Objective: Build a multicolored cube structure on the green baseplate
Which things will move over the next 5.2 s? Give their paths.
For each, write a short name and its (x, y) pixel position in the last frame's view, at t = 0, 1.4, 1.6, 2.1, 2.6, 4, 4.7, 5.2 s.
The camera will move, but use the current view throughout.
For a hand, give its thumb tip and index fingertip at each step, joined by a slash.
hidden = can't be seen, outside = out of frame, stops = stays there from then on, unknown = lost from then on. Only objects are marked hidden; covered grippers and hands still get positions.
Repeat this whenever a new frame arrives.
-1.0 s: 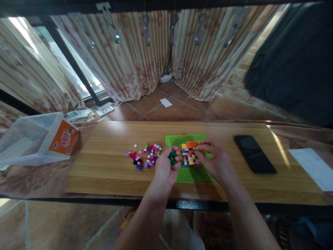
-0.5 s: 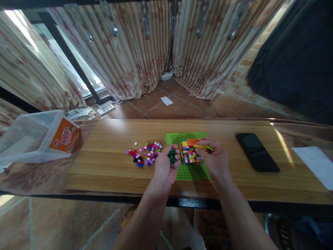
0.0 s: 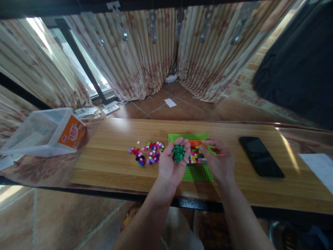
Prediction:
handful of dark green bricks: (178, 153) (167, 151) (167, 151) (168, 153) stops
small dark green brick: hidden (205, 145) (204, 148) (197, 151) (197, 150) (198, 150) hidden hidden
small dark green brick: hidden (209, 173) (209, 173) (209, 173) hidden (219, 153) (191, 148) (193, 148)
left hand: (174, 143)/(181, 140) (164, 142)/(166, 139) (164, 142)/(167, 141) (166, 142)/(169, 142) stops
right hand: (201, 146)/(202, 144) (207, 146)/(204, 144) (206, 151)/(203, 148) (199, 153)/(198, 151) (199, 151)/(201, 149) (220, 154)/(216, 150) (196, 147)/(192, 147) (197, 146)/(195, 143)

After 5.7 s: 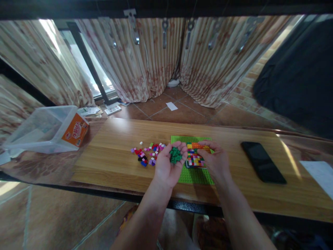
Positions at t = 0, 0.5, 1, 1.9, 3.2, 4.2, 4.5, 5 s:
handful of dark green bricks: (175, 155) (178, 155) (177, 157) (174, 159) (173, 158) (184, 161) (176, 159) (176, 160)
small dark green brick: hidden hidden (179, 154) (192, 150) (192, 150) hidden hidden hidden
small dark green brick: hidden hidden hidden hidden hidden (189, 150) (203, 150) (198, 151)
left hand: (171, 145)/(178, 144) (169, 142)/(183, 142) (172, 145)/(182, 144) (181, 147)/(182, 151) (178, 147)/(180, 149) (187, 145)/(191, 158) (179, 144)/(184, 152) (178, 146)/(184, 151)
right hand: (200, 148)/(199, 144) (186, 156)/(180, 149) (182, 155)/(179, 155) (195, 151)/(192, 145) (194, 149)/(194, 147) (193, 152)/(189, 149) (202, 150)/(204, 148) (201, 152)/(197, 151)

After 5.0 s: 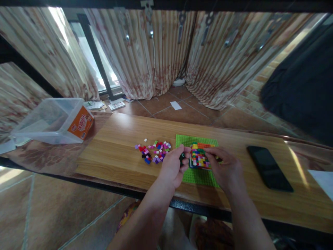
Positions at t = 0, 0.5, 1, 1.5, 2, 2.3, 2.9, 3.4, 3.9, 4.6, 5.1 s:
small dark green brick: hidden hidden hidden hidden hidden hidden (210, 148) (201, 151) (204, 152) hidden hidden
left hand: (185, 146)/(190, 151) (184, 145)/(189, 151) (183, 145)/(189, 150) (182, 145)/(188, 150) (180, 145)/(190, 147) (181, 145)/(190, 146) (178, 146)/(182, 147) (178, 146)/(182, 147) (178, 146)/(182, 147) (175, 143)/(186, 146) (173, 141)/(185, 144)
right hand: (207, 153)/(203, 152) (206, 154)/(203, 151) (207, 149)/(208, 145) (207, 149)/(206, 145) (203, 152)/(199, 147) (193, 156)/(187, 151) (210, 150)/(209, 147) (202, 153)/(202, 150) (204, 152)/(206, 149) (206, 151)/(206, 148) (187, 159)/(185, 156)

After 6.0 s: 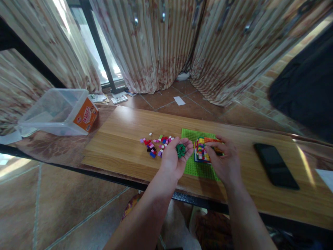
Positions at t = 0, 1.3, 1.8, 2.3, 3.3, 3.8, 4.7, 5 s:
handful of dark green bricks: (181, 150) (189, 153) (189, 155) (183, 152) (184, 153) (187, 153) (190, 156) (187, 154)
small dark green brick: hidden hidden (191, 149) (221, 144) (212, 149) hidden hidden hidden
small dark green brick: hidden hidden hidden hidden hidden hidden (197, 152) (206, 147)
left hand: (179, 138)/(186, 140) (183, 137)/(198, 142) (186, 139)/(197, 142) (183, 140)/(189, 141) (187, 142)/(190, 142) (184, 138)/(194, 142) (188, 140)/(198, 145) (186, 140)/(196, 144)
right hand: (207, 146)/(205, 146) (208, 148)/(205, 145) (196, 150)/(191, 148) (223, 146)/(221, 143) (213, 150)/(213, 148) (217, 149)/(216, 148) (200, 154)/(197, 152) (210, 150)/(209, 149)

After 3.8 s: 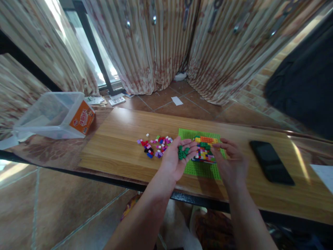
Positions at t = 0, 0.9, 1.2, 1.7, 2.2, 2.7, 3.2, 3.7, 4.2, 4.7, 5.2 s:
handful of dark green bricks: (183, 153) (186, 155) (183, 153) (180, 153) (180, 153) (180, 153) (182, 152) (181, 153) (174, 153) (177, 152) (180, 152)
small dark green brick: hidden (193, 151) (202, 146) (204, 148) (207, 145) (206, 145) hidden hidden hidden hidden hidden
small dark green brick: hidden hidden hidden hidden hidden hidden hidden (186, 152) (206, 146) (202, 146) (202, 145)
left hand: (180, 138)/(190, 142) (184, 140)/(194, 144) (182, 140)/(192, 143) (180, 140)/(186, 142) (180, 140)/(187, 142) (180, 140)/(186, 142) (178, 137)/(190, 142) (177, 136)/(191, 142) (174, 143)/(174, 142) (176, 144)/(178, 142) (180, 142)/(184, 140)
right hand: (212, 148)/(212, 147) (196, 153)/(194, 151) (206, 150)/(205, 148) (206, 149)/(205, 148) (210, 147)/(209, 144) (207, 144)/(210, 143) (200, 149)/(196, 144) (190, 153)/(186, 152) (208, 147)/(208, 146) (203, 148)/(204, 146) (203, 147)/(204, 144)

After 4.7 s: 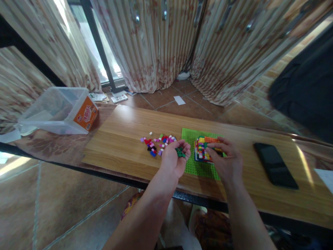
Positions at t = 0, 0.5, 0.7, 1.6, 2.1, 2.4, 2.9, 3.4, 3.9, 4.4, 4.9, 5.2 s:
handful of dark green bricks: (181, 151) (184, 151) (186, 151) (187, 146) (203, 153) (203, 151) (204, 152) (195, 148) (183, 145) (184, 144) (185, 146) (183, 149)
small dark green brick: hidden hidden hidden (197, 144) (210, 142) (210, 142) (213, 141) (218, 140) (221, 140) (217, 141) (215, 140) (212, 140)
left hand: (180, 143)/(182, 141) (184, 141)/(189, 140) (181, 137)/(191, 138) (186, 138)/(193, 136) (215, 144)/(203, 148) (217, 143)/(205, 145) (219, 143)/(206, 146) (198, 139)/(203, 140) (187, 139)/(191, 133) (185, 134)/(193, 136) (189, 140)/(193, 136) (193, 138)/(193, 137)
right hand: (207, 148)/(208, 146) (207, 147)/(208, 144) (209, 148)/(210, 144) (198, 147)/(195, 148) (213, 145)/(205, 139) (211, 146)/(208, 135) (216, 143)/(211, 143) (221, 142)/(215, 142) (223, 142)/(219, 141) (219, 143)/(214, 142) stops

